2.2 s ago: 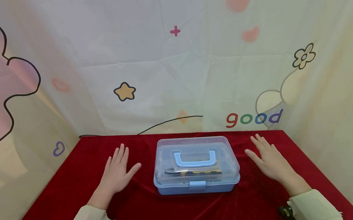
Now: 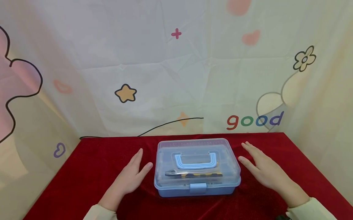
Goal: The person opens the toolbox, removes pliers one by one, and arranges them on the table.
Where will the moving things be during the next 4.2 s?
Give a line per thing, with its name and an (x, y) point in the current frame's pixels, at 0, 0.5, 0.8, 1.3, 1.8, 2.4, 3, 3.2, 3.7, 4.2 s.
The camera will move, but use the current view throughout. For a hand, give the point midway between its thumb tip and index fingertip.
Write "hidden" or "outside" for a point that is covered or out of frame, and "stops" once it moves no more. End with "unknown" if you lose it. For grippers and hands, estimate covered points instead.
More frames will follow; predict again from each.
left hand: (151, 153) (155, 152) (161, 154) (164, 154) stops
right hand: (238, 149) (235, 150) (235, 150) (233, 150) (228, 149) (223, 149) (215, 160) (212, 166) (208, 176) (203, 186)

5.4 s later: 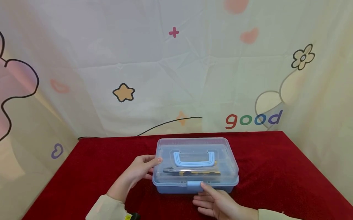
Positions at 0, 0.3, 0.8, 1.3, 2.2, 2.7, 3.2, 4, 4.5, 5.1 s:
right hand: (201, 184) (200, 181) (203, 181) (202, 185) (201, 198) (203, 195) (205, 192) (210, 179) (220, 149) (228, 149)

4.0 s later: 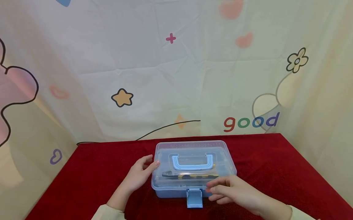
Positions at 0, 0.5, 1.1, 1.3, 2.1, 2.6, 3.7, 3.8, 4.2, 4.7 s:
left hand: (160, 155) (158, 154) (162, 158) (161, 160) (163, 164) (163, 163) (162, 158) stops
right hand: (209, 182) (218, 151) (226, 151) (226, 155) (227, 159) (227, 161) (227, 156) stops

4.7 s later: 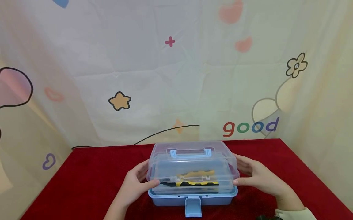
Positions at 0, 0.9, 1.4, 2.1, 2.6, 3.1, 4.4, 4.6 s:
left hand: (160, 163) (159, 158) (158, 157) (158, 153) (159, 151) (159, 147) (159, 140) (159, 140)
right hand: (229, 162) (229, 156) (230, 153) (229, 148) (228, 146) (228, 143) (227, 135) (226, 134)

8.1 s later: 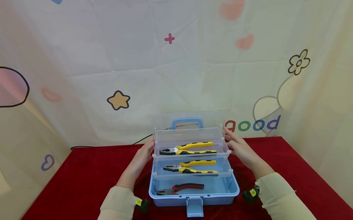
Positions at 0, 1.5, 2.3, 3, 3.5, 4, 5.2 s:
right hand: (223, 133) (222, 133) (219, 132) (218, 133) (218, 135) (217, 139) (217, 141)

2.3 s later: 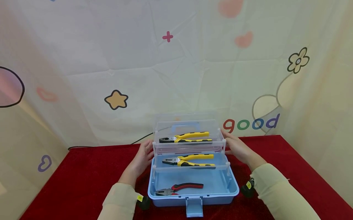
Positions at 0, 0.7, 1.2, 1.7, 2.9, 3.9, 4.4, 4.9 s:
right hand: (218, 132) (217, 132) (217, 134) (216, 138) (216, 140) (220, 133) (218, 127) (209, 126)

